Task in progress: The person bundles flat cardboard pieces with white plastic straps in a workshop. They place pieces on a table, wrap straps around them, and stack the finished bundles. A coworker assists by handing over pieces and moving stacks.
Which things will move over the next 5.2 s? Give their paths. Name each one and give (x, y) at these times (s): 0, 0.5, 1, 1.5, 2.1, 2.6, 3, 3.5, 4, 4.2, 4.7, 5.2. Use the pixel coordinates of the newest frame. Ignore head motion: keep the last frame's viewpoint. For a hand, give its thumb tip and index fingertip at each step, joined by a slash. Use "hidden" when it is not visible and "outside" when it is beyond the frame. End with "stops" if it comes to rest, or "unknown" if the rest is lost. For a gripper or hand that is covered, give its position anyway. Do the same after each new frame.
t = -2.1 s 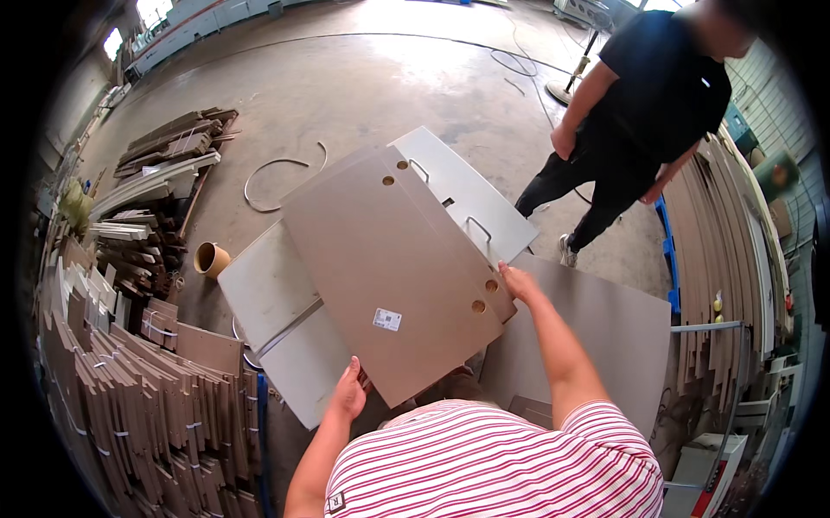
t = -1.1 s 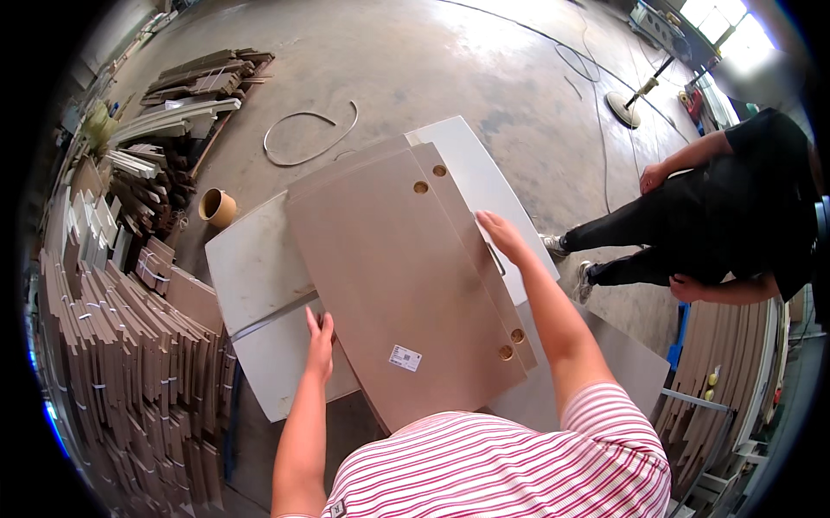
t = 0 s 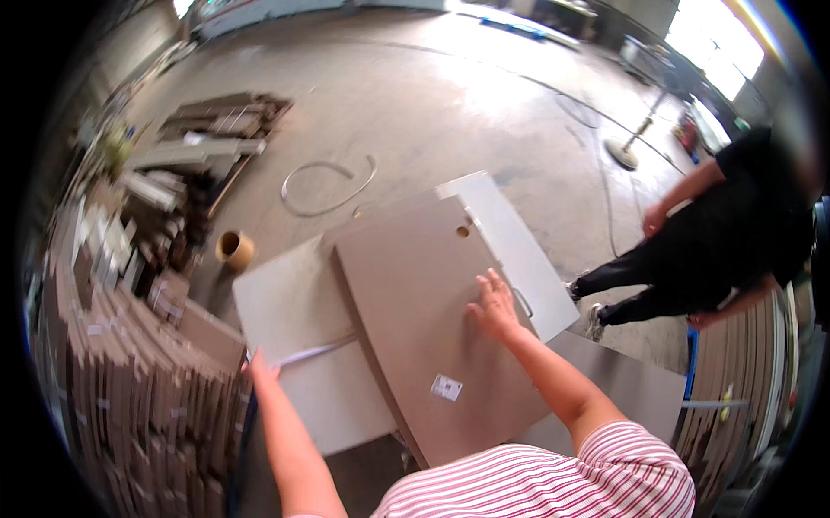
stack of brown panels with round holes: (428, 326) (428, 326) (428, 326) (428, 326) (428, 326) (439, 327) (443, 322) (443, 318) (443, 318) (441, 319) (443, 321) (424, 291)
white plastic strap: (298, 355) (242, 203) (396, 280) (418, 269) (412, 288) (434, 299) (434, 299) (434, 299) (434, 299) (434, 299) (432, 293) (406, 243)
left hand: (260, 345)/(253, 351) (346, 316)/(365, 293) (194, 363)/(177, 327) (168, 366)/(144, 334) (265, 385)/(244, 371) (426, 434)/(388, 432) (436, 426)/(403, 427) (430, 428)/(416, 426) (426, 427)/(409, 432) (426, 429)/(413, 440) (429, 434)/(415, 446) (390, 386)/(389, 400)
right hand: (473, 306)/(482, 277) (412, 346)/(397, 321) (541, 232)/(540, 235) (523, 238)/(518, 241) (524, 290)/(528, 284) (543, 386)/(545, 376) (549, 373)/(557, 369) (547, 381)/(530, 383) (542, 385)/(528, 388) (539, 389)/(526, 390) (540, 392)/(530, 391) (516, 351)/(510, 360)

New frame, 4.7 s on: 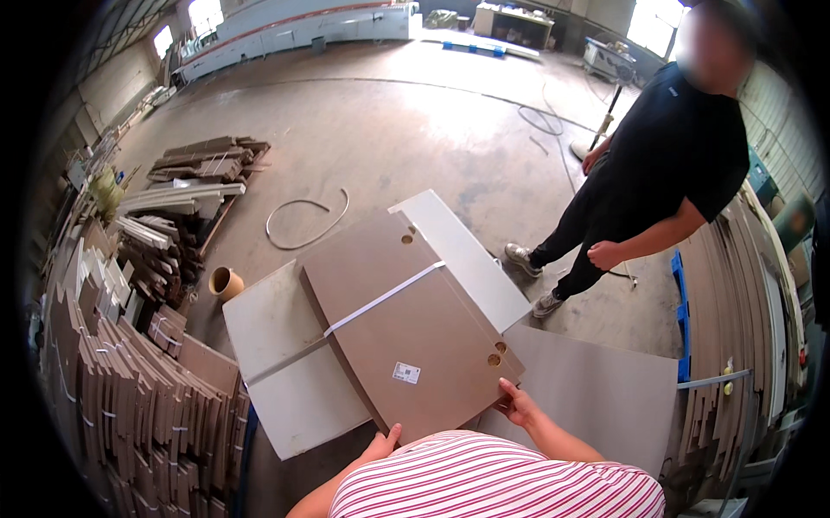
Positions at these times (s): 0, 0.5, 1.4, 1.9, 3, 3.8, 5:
stack of brown panels with round holes: (405, 324) (386, 298) (380, 288) (380, 288) (380, 288) (380, 288) (380, 295)
white plastic strap: (385, 295) (363, 257) (357, 251) stops
white plastic strap: hidden hidden (278, 353) (295, 366) (346, 267) (360, 276) (385, 296)
left hand: (397, 425)/(390, 441) (360, 382)/(364, 399) (216, 370)/(225, 364) (270, 375)/(273, 392) (168, 328)/(146, 299) (242, 327)/(232, 295) (363, 379)/(369, 390)
right hand: (502, 382)/(496, 383) (471, 343)/(470, 354) (445, 344)/(446, 356) (387, 338)/(389, 346) (484, 226)/(483, 223) (462, 268)/(467, 266) (465, 320)/(478, 327)

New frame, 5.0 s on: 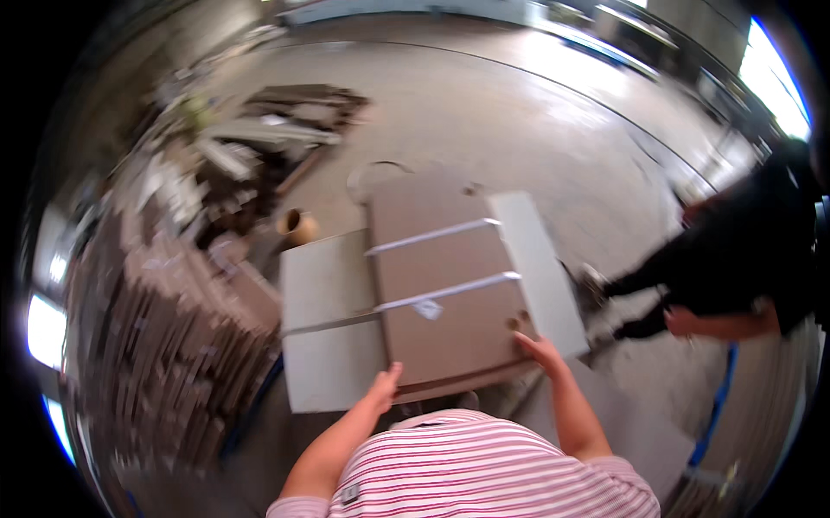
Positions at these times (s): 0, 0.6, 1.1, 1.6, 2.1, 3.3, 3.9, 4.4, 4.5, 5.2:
stack of brown panels with round holes: (444, 285) (444, 276) (442, 275) (447, 280) (385, 336) (360, 302) (351, 301) (266, 301) (243, 297) (99, 312)
white plastic strap: (433, 234) (434, 234) (434, 234) (437, 235) (394, 296) (381, 278) (367, 263) (263, 246) (233, 239) (81, 264)
white plastic strap: (447, 290) (446, 290) (445, 290) (446, 291) (376, 361) (337, 327) (340, 314) (263, 305) (238, 300) (89, 292)
left hand: (398, 363)/(400, 373) (405, 357)/(394, 368) (402, 356)/(391, 368) (390, 357)/(387, 367) (307, 399)/(308, 397) (306, 376)/(308, 380) (268, 329)/(284, 331) (214, 373)/(229, 372) (189, 385)/(203, 380) (89, 387)/(93, 381)
right hand: (517, 340)/(527, 350) (523, 331)/(530, 338) (524, 333)/(529, 338) (520, 343)/(530, 343) (419, 437)/(424, 441) (352, 376)/(353, 390) (354, 371)/(374, 373) (331, 347)/(337, 345) (317, 339)/(320, 338) (103, 304)/(109, 303)

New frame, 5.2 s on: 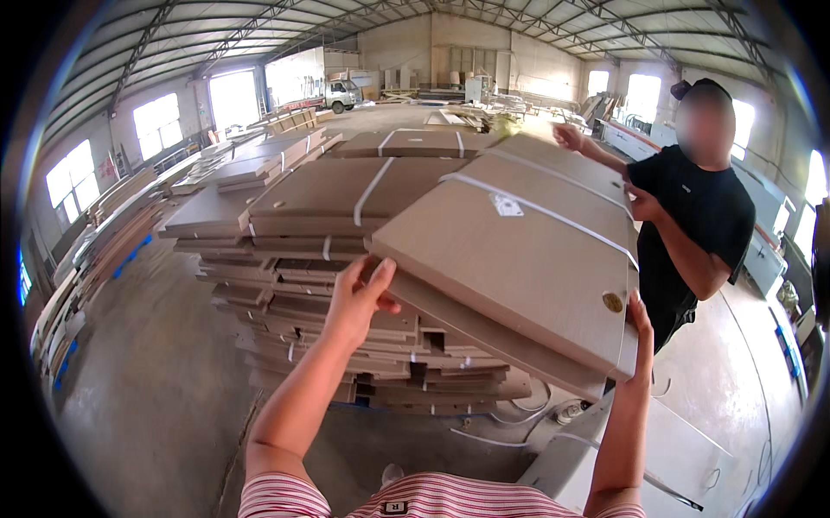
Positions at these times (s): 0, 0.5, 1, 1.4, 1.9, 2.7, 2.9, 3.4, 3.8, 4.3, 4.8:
stack of brown panels with round holes: (525, 240) (399, 198) (369, 163) (412, 161) hidden hidden hidden hidden hidden hidden hidden
white plastic strap: (560, 175) (434, 146) (407, 135) (447, 135) hidden hidden hidden hidden hidden hidden hidden
white plastic strap: (545, 211) (420, 170) (376, 155) (421, 152) hidden hidden hidden hidden hidden hidden hidden
left hand: (390, 265)/(391, 261) (296, 210)/(287, 215) (340, 225)/(334, 195) (392, 307)/(389, 282) (468, 489)/(484, 485) outside outside outside outside outside outside
right hand: (641, 295)/(618, 289) (467, 205)/(459, 212) (390, 234)/(405, 255) (481, 455)/(472, 469) outside outside outside outside outside outside outside

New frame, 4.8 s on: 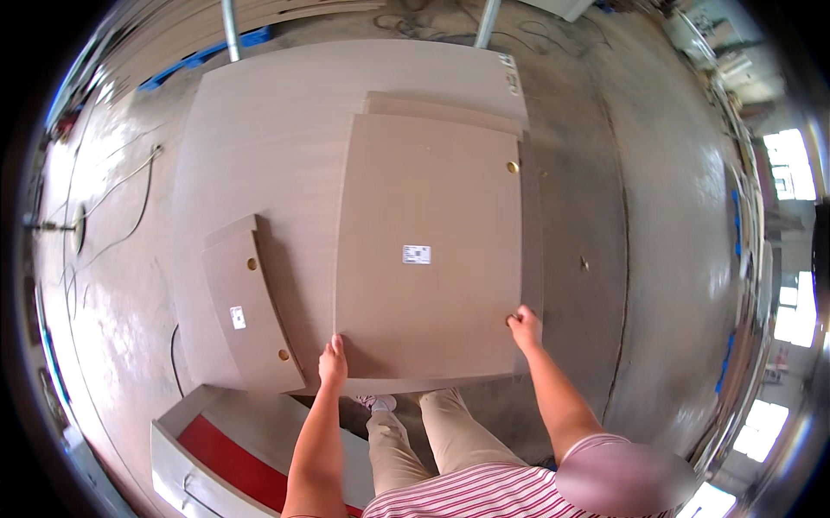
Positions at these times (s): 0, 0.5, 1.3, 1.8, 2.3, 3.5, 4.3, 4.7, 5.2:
large brown panel with label: (429, 249) (401, 309) (186, 461) outside outside (251, 503) (251, 503) (251, 503) hidden
large brown panel with label: hidden (436, 145) (436, 145) (436, 145) (436, 145) (433, 228) (294, 420) outside (275, 512)
left hand: (337, 335)/(337, 343) (345, 449)/(356, 458) (302, 477)/(302, 445) outside outside (346, 327)/(352, 339) outside outside outside

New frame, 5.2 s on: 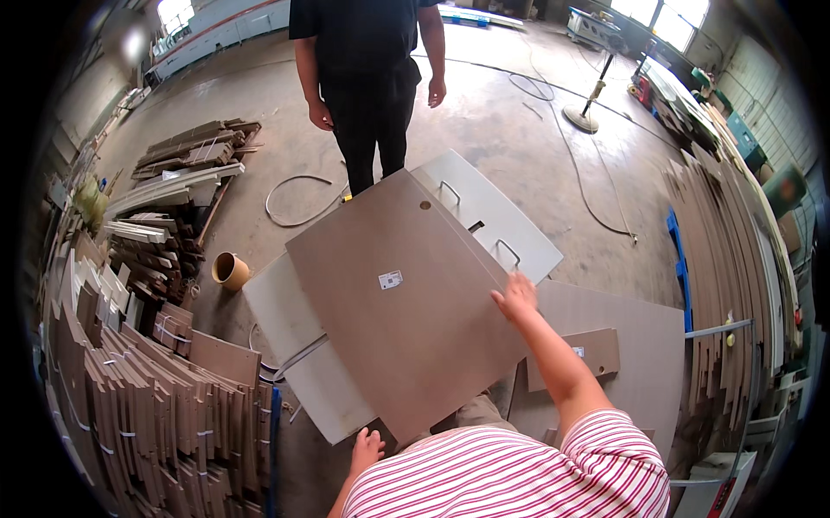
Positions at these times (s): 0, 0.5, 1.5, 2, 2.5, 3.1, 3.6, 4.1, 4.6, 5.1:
large brown panel with label: (405, 300) (407, 288) (426, 291) (426, 291) (426, 291) (426, 291) (426, 291) (435, 293) stops
white plastic strap: (301, 355) (301, 355) (288, 366) (368, 284) (417, 234) (386, 260) (411, 264) stops
left hand: (375, 432)/(368, 428) (400, 418)/(394, 421) (271, 367)/(260, 364) (305, 352)/(283, 332) (310, 305)/(280, 280) (339, 323)/(310, 296) (391, 405)/(383, 403) (431, 411)/(428, 426) (434, 407)/(433, 424) (435, 406)/(436, 423)
right hand: (493, 291)/(513, 276) (516, 294)/(520, 308) (522, 263)/(523, 263) (448, 226)/(442, 221) (526, 185)/(519, 183) (483, 214)/(484, 216) (564, 302)/(565, 309) (532, 334)/(524, 343) (539, 338)/(528, 343) (538, 339)/(529, 342)

